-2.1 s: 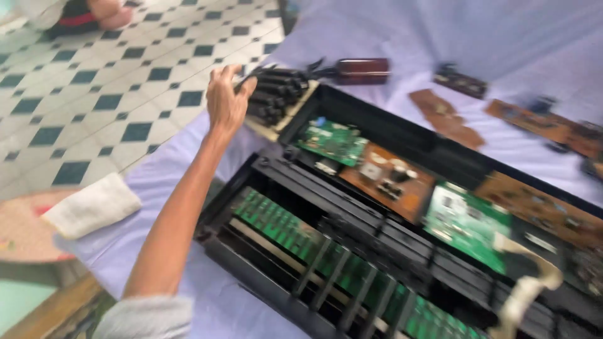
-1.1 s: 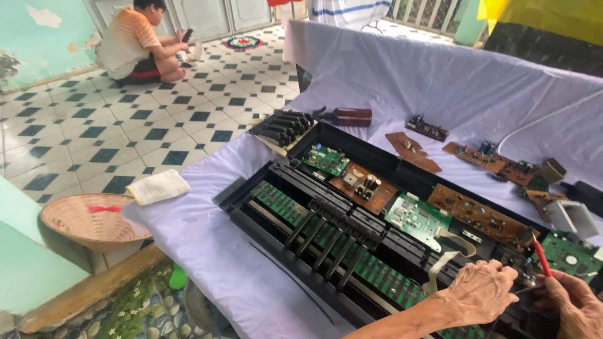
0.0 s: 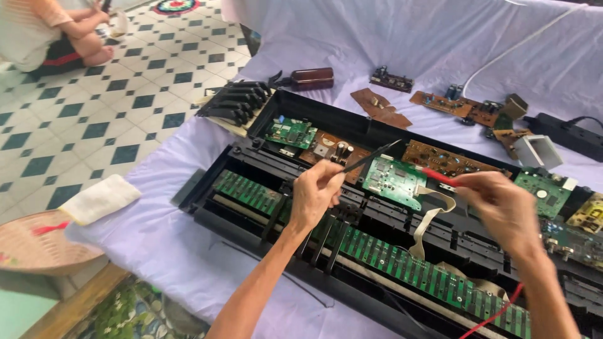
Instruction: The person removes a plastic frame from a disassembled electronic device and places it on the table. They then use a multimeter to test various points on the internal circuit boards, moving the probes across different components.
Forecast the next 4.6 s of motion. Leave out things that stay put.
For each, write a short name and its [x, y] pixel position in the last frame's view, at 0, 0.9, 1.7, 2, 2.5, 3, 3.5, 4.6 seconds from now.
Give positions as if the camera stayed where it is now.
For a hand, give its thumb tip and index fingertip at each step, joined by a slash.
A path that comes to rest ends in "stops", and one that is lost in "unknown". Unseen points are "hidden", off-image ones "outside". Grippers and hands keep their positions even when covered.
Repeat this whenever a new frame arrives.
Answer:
red multimeter probe: [440, 178] [412, 191] [419, 186] [425, 166] [406, 172] [403, 175] [399, 178] [398, 180]
black multimeter probe: [363, 161] [355, 178] [359, 170] [360, 166] [410, 201] stops
black plastic five-key frame: [309, 226] [309, 226] [309, 226] [309, 226] [319, 223] [316, 223] [321, 225] [279, 205]
left hand: [343, 178]/[346, 179] [343, 180]/[340, 183] [359, 175]/[353, 179] [380, 173]/[379, 177] [303, 214]/[294, 198] [294, 226]/[280, 195] [296, 219]/[292, 212] [255, 205]/[250, 200]
right hand: [459, 196]/[455, 184] [422, 196]/[421, 192] [426, 192]/[424, 187] [431, 180]/[425, 185] [413, 185]/[409, 191] [408, 186]/[406, 187] [406, 189]/[404, 192] [405, 191]/[402, 193]

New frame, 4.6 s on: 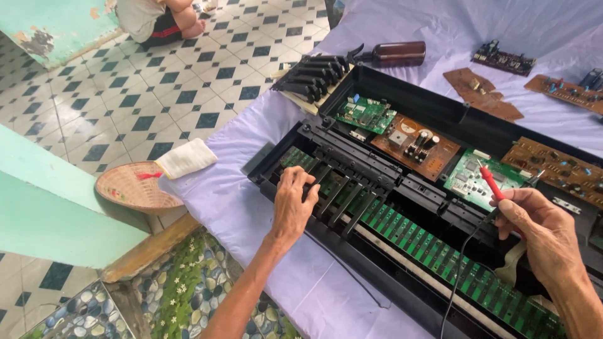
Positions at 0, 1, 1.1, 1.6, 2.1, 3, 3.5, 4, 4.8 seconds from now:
red multimeter probe: [492, 186] [500, 177] [506, 174] [523, 171] [526, 184] [503, 183] [492, 187] [492, 174] [453, 157]
black multimeter probe: [499, 210] [496, 207] [504, 203] [475, 156] [502, 198] [493, 206] [479, 206] [421, 148] [397, 151]
black plastic five-key frame: [341, 191] [328, 181] stops
left hand: [317, 187]/[312, 181] [505, 222]/[488, 197] [507, 214]/[492, 194] [455, 160]/[458, 164] [495, 203]/[490, 199] [353, 270]/[339, 215] [487, 225]/[469, 201] [410, 162]/[413, 156] [384, 160]/[386, 156]
right hand: [501, 201]/[495, 201] [510, 199]/[503, 196] [513, 196]/[507, 193] [532, 192]/[533, 187] [524, 202]/[519, 195] [506, 199]/[501, 196] [497, 205]/[493, 199] [507, 186]/[510, 179] [467, 164]/[467, 155]

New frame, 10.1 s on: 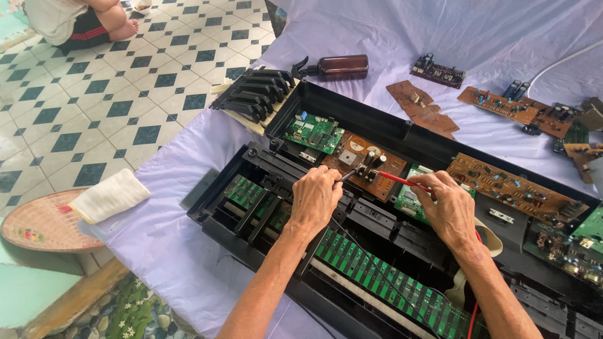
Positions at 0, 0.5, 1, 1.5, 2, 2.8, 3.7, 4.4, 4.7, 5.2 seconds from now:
red multimeter probe: [400, 180] [399, 180] [398, 183] [397, 184] [399, 179] [401, 179] [439, 173] [458, 219] stops
black multimeter probe: [346, 175] [346, 177] [345, 176] [345, 179] [346, 178] [352, 180] [360, 171] [406, 203] stops
left hand: [337, 185]/[339, 181] [338, 186]/[339, 182] [337, 186]/[338, 181] [337, 189]/[337, 184] [337, 188]/[338, 183] [342, 188]/[344, 183] [349, 181]/[352, 178] [389, 206]/[391, 204] [390, 205]/[392, 202] [393, 206]/[393, 205]
right hand: [411, 189]/[411, 180] [411, 191]/[411, 181] [409, 192]/[408, 183] [408, 192]/[406, 185] [411, 189]/[410, 180] [412, 188]/[411, 179] [451, 185]/[450, 177] [471, 230]/[472, 223] stops

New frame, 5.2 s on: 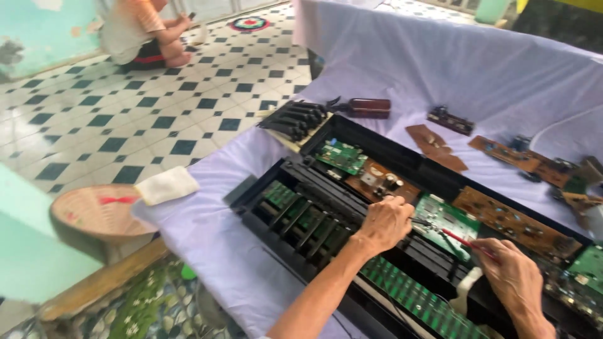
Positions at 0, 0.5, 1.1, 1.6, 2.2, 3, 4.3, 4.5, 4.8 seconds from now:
red multimeter probe: [462, 241] [462, 239] [483, 229] [470, 234] [469, 239] [465, 238] [467, 237] [468, 237] [472, 235]
black multimeter probe: [419, 221] [419, 220] [413, 211] [415, 217] [418, 217] stops
right hand: [473, 251]/[470, 244] [472, 250]/[469, 243] [492, 243]/[491, 233] [486, 243]/[483, 239] [480, 246]/[484, 245] [478, 247]/[481, 246] [481, 246]/[483, 246] [480, 247]/[483, 246] [483, 245]/[483, 240]

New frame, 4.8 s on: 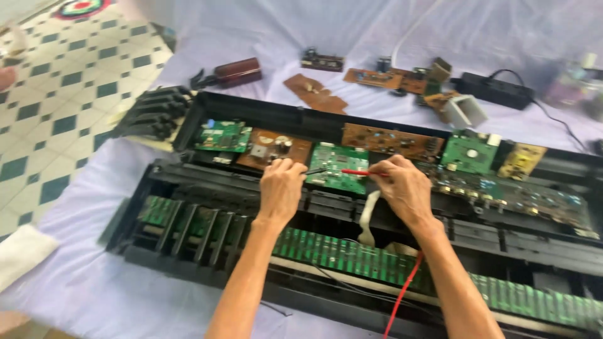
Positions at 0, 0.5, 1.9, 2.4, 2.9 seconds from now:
red multimeter probe: [360, 172] [355, 175] [335, 162] [295, 161] [270, 181]
black multimeter probe: [315, 171] [311, 174] [357, 164] [314, 173] [274, 174]
left hand: [304, 178]/[305, 172] [302, 178]/[301, 176] [347, 184]/[349, 173] [313, 184]/[318, 182] [267, 186]/[282, 185]
right hand: [370, 178]/[369, 173] [368, 178]/[366, 174] [462, 193]/[455, 178] [594, 215]/outside outside

